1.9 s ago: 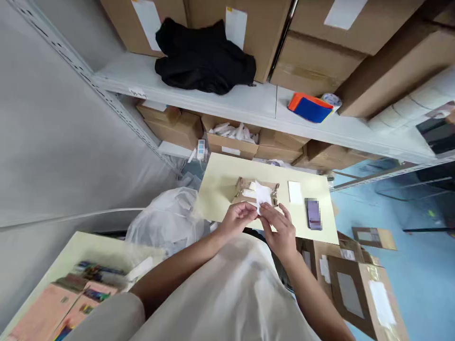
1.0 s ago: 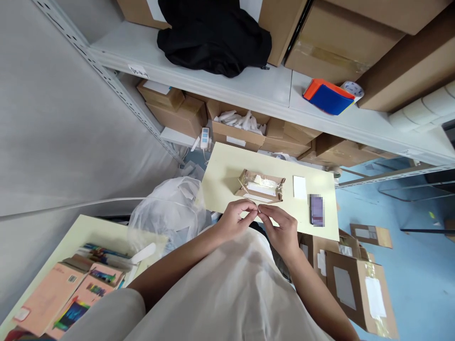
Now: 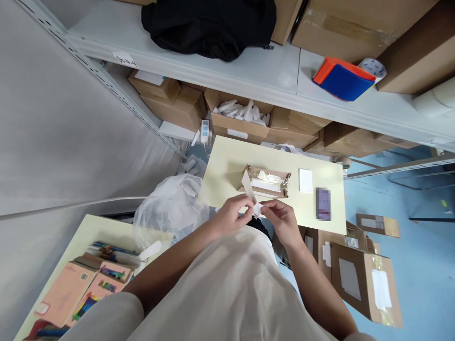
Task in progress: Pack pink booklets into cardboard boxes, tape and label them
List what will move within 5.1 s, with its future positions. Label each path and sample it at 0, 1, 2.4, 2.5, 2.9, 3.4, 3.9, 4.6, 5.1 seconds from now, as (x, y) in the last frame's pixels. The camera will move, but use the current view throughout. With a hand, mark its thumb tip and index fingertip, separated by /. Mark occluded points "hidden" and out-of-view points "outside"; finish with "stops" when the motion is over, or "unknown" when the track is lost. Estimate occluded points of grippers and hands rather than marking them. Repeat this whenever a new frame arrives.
white adhesive label: (248, 186) (296, 191) (273, 185) (270, 182) (267, 181) (271, 181) (268, 181) (266, 181) (264, 187)
label backing paper: (253, 202) (233, 109) hidden hidden hidden hidden hidden hidden hidden
left hand: (254, 208)/(253, 215) (242, 116)/(239, 110) (257, 185)/(248, 176) (255, 182)/(248, 172) (253, 182)/(251, 173) (269, 192)/(270, 176) (266, 202)/(268, 176) (249, 181)/(240, 170) (251, 179)/(245, 182)
right hand: (263, 207)/(261, 209) (310, 205)/(307, 208) (289, 183)/(288, 179) (285, 180)/(285, 176) (281, 179)/(280, 176) (273, 190)/(274, 175) (267, 192)/(270, 174) (286, 190)/(288, 181) (280, 186)/(283, 187)

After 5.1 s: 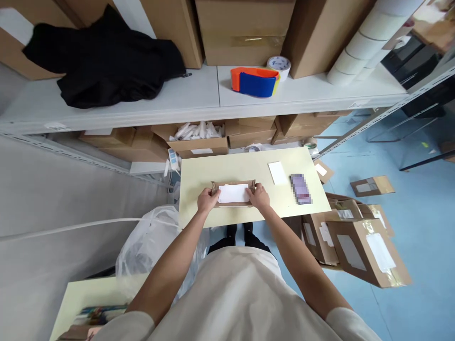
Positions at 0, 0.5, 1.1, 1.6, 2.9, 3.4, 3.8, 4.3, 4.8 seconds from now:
small taped cardboard parcel: (233, 194) (266, 225) (408, 237) (390, 229) stops
white adhesive label: (233, 194) (266, 224) (405, 236) (391, 229) stops
left hand: (218, 191)/(214, 196) (263, 209)/(256, 211) (369, 233)/(374, 210) (266, 226)/(261, 220) (165, 314)/(158, 310) outside outside outside outside
right hand: (247, 188)/(253, 187) (300, 234)/(302, 235) (387, 268)/(412, 265) (302, 206)/(303, 196) (172, 252)/(157, 244) (167, 297)/(158, 302) outside outside outside

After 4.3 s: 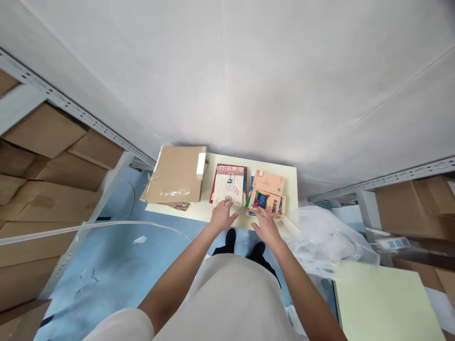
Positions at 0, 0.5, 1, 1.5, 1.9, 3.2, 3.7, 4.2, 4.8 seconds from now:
pink booklet with dark picture: (265, 202) (265, 204) (260, 210) (272, 228) (339, 302) outside outside outside outside
left hand: (237, 214)/(232, 203) (249, 212)/(249, 203) (250, 214)/(247, 209) (269, 249)/(270, 238) (326, 300)/(317, 293) outside outside outside outside
right hand: (254, 223)/(252, 211) (263, 216)/(275, 201) (259, 222)/(266, 210) (294, 233)/(293, 228) (381, 330)/(369, 316) outside outside outside outside

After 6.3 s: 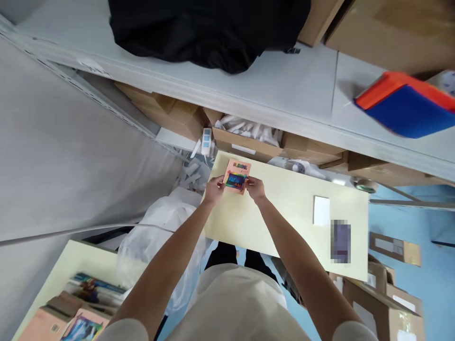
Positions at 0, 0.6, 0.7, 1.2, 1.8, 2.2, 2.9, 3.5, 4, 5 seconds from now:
pink booklet with dark picture: (237, 176) (228, 171) stops
orange and blue tape dispenser: (407, 105) (407, 105) (407, 105) (407, 105) (419, 184) (314, 237) (312, 231) stops
left hand: (224, 186)/(227, 178) (218, 181)/(221, 175) (221, 181)/(223, 175) (397, 142)/(391, 130) (432, 222)/(411, 187) (309, 247)/(305, 230) (306, 252)/(291, 224) (269, 267)/(263, 246) (197, 263)/(185, 251) (141, 268)/(131, 248)
right hand: (244, 183)/(242, 180) (243, 181)/(244, 176) (246, 184)/(246, 179) outside (438, 218)/outside (320, 254)/(325, 240) (313, 245)/(318, 234) (311, 268)/(305, 251) (254, 262)/(245, 254) (152, 270)/(157, 258)

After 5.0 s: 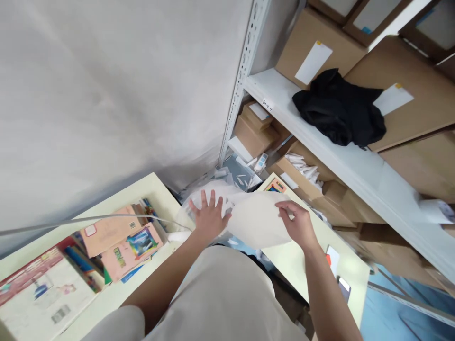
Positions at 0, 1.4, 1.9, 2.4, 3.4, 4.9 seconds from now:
pink booklet with dark picture: (276, 188) (276, 188) (276, 188) (277, 190) (288, 244) (288, 239)
translucent white wrapping sheet: (257, 219) (286, 230) (281, 236) (279, 235) (279, 235) (282, 238)
left hand: (228, 214)/(223, 199) (274, 242)/(278, 230) (276, 245)/(270, 231) (270, 193)/(270, 191) (280, 257)/(284, 247) (285, 244)/(280, 239)
right hand: (279, 209)/(274, 207) (290, 256)/(294, 245) (293, 240)/(291, 236) (282, 198)/(280, 196) (293, 255)/(294, 250) (293, 255)/(293, 248)

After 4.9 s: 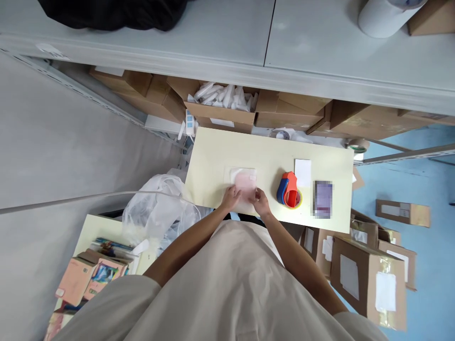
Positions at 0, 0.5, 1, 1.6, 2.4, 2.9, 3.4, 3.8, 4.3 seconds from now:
pink booklet with dark picture: (245, 184) (243, 179) (237, 185) (210, 142) (209, 143) (209, 143) (209, 143) (209, 143) hidden
translucent white wrapping sheet: (240, 187) (242, 182) (237, 187) (210, 145) (209, 145) (209, 145) (209, 145) (209, 145) hidden
left hand: (241, 191)/(239, 188) (238, 181)/(244, 188) (230, 190)/(230, 187) (203, 151)/(204, 151) (205, 196)/(205, 191) (207, 246)/(205, 236) (160, 305)/(160, 292) outside outside
right hand: (251, 198)/(255, 189) (238, 195)/(242, 186) (242, 197)/(246, 188) (210, 158)/(215, 150) (244, 204)/(246, 198) (234, 224)/(232, 216) (173, 268)/(170, 258) (120, 332)/(120, 322) outside

